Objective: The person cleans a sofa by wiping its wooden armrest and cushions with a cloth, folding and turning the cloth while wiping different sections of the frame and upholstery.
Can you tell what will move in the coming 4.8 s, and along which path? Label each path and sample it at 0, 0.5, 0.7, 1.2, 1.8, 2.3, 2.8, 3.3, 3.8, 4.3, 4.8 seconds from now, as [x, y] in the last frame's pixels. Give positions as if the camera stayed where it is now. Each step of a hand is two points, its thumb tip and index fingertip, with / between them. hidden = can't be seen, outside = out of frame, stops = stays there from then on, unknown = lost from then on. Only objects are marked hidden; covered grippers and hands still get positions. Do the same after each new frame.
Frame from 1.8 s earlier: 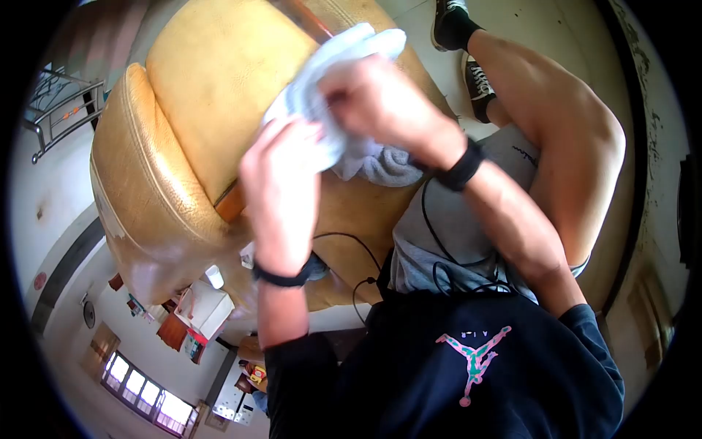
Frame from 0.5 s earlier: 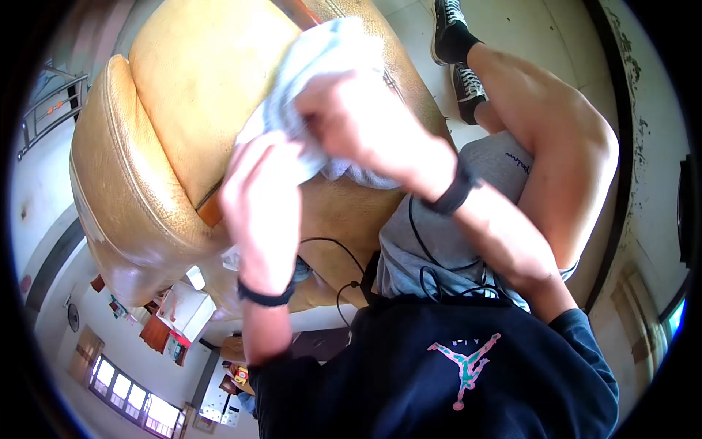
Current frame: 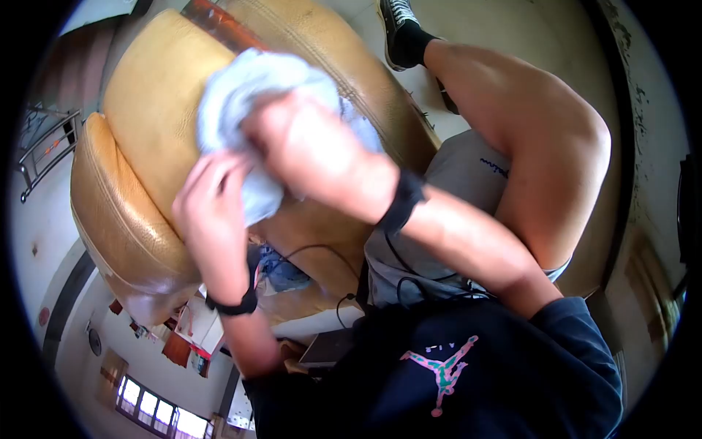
light gray cleaning towel: [263, 93] [293, 134] [288, 144] [244, 99] [258, 155] [199, 139] [247, 160] [321, 158] [269, 158] [314, 127] [304, 105]
left hand: [236, 167]/[234, 162] [196, 224]/[192, 207] [189, 227]/[183, 207] [234, 157]/[244, 146] [174, 242]/[175, 230] [212, 187]/[208, 170] [172, 245]/[174, 233] [280, 129]/[279, 124] [178, 241]/[178, 230] [290, 102]/[292, 101] [216, 179]/[224, 172]
right hand: [264, 144]/[262, 144] [214, 215]/[218, 210] [198, 228]/[201, 222] [262, 138]/[261, 134] [187, 241]/[192, 235] [235, 161]/[226, 157] [187, 235]/[194, 228] [295, 98]/[294, 94] [194, 246]/[195, 237] [303, 94]/[298, 91] [233, 172]/[239, 165]

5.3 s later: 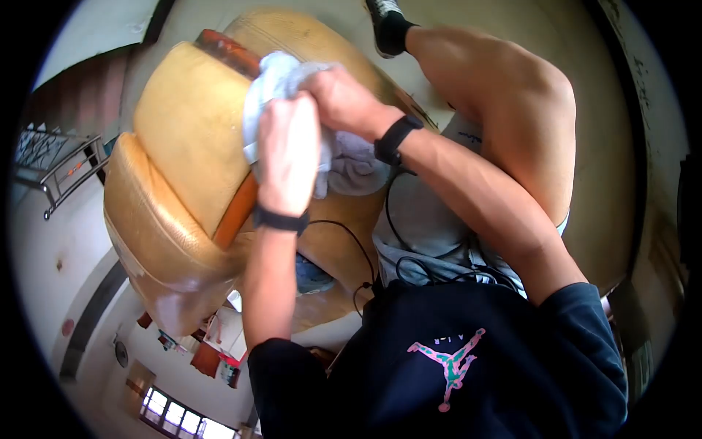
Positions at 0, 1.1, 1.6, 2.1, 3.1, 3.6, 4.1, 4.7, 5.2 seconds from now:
light gray cleaning towel: [324, 140] [306, 86] [288, 132] [276, 175] [320, 152] [329, 147] [337, 144] [337, 138] [345, 134]
left hand: [306, 109]/[305, 113] [338, 111]/[337, 111] [300, 180]/[297, 177] [323, 241]/[317, 239] [314, 213]/[311, 220] stops
right hand: [306, 100]/[305, 101] [328, 114]/[329, 102] [311, 139]/[306, 137] [289, 159]/[290, 153] [311, 111]/[304, 90] [311, 97]/[312, 91] [312, 94]/[318, 96] [332, 92]/[333, 90] [325, 89]/[324, 79]

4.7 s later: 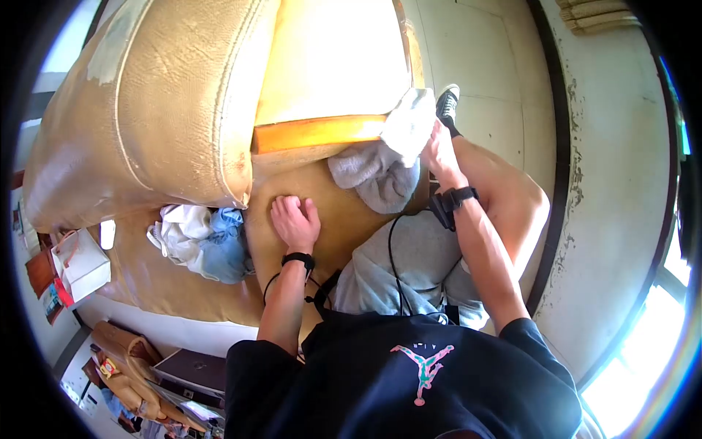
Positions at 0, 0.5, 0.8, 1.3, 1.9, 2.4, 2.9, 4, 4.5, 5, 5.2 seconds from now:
light gray cleaning towel: [386, 156] [390, 158] [381, 147] [392, 155] [405, 149] [404, 155] [402, 158] [404, 158] [397, 167] [394, 158] [399, 154]
right hand: [419, 126]/[416, 125] [414, 120]/[412, 112] [406, 131]/[405, 123] [413, 133]/[410, 129] [406, 136]/[409, 125] [401, 142]/[407, 127] [401, 138]/[411, 121] [406, 149]/[410, 129] [410, 159]/[412, 139] [420, 148]/[422, 133] [410, 153]/[413, 134]

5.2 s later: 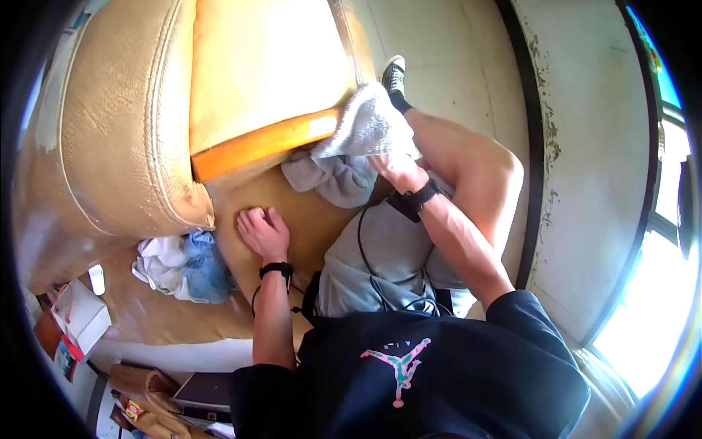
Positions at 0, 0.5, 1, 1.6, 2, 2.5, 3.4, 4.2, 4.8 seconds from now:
light gray cleaning towel: [353, 145] [354, 147] [353, 149] [350, 150] [350, 147] [348, 143] [352, 144] [348, 139] [344, 113]
right hand: [366, 141]/[365, 121] [367, 138]/[364, 119] [358, 151]/[357, 131] [365, 144]/[361, 121] [362, 147]/[360, 124] [362, 134]/[362, 117] [369, 120]/[364, 94] [359, 129]/[354, 102] [337, 126]/[340, 86]

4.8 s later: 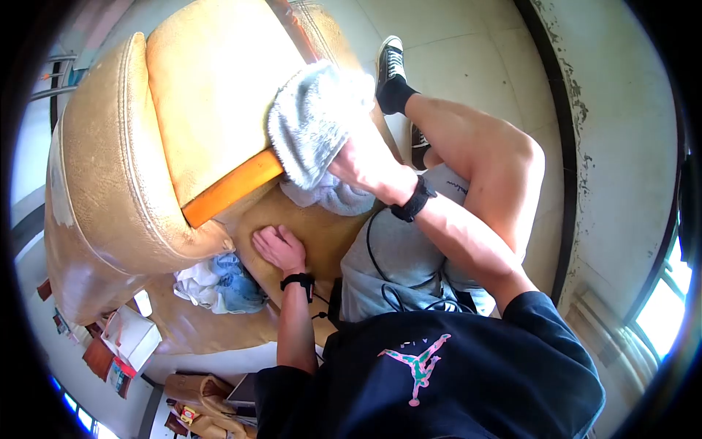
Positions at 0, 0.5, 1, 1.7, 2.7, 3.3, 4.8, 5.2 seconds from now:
light gray cleaning towel: [313, 132] [339, 155] [351, 149] [363, 135] [353, 141] [355, 132] [332, 166] [293, 187]
right hand: [311, 145]/[299, 106] [357, 115]/[349, 96] [374, 115]/[367, 102] [388, 95]/[372, 90] [378, 104]/[369, 97] [346, 122]/[349, 94] [353, 141]/[352, 141] [297, 199]/[294, 177]

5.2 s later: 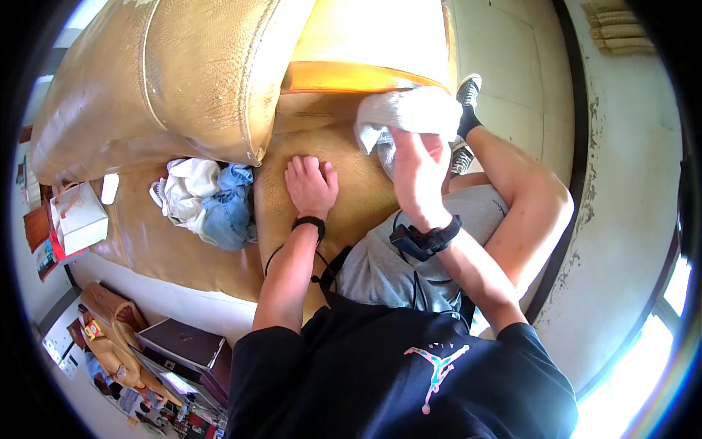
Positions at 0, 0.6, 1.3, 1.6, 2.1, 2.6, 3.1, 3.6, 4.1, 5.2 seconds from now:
light gray cleaning towel: [404, 117] [350, 121] [405, 128] [401, 131] [400, 131] [393, 130] [386, 127] [370, 130] [401, 129] [405, 122]
left hand: [328, 164]/[316, 166] [325, 142]/[305, 135] [326, 164]/[314, 165] [326, 164]/[314, 166] [325, 163]/[314, 165] [327, 164]/[315, 165] [328, 164]/[316, 165] [333, 169]/[314, 156] [328, 164]/[315, 167] [328, 162]/[314, 169]
right hand: [401, 129]/[409, 110] [291, 163]/[288, 139] [420, 140]/[426, 134] [420, 139]/[431, 118] [384, 139]/[397, 123] [349, 152]/[351, 140] [365, 142]/[371, 129] [316, 153]/[316, 140] [368, 150]/[372, 138] [405, 130]/[404, 129]

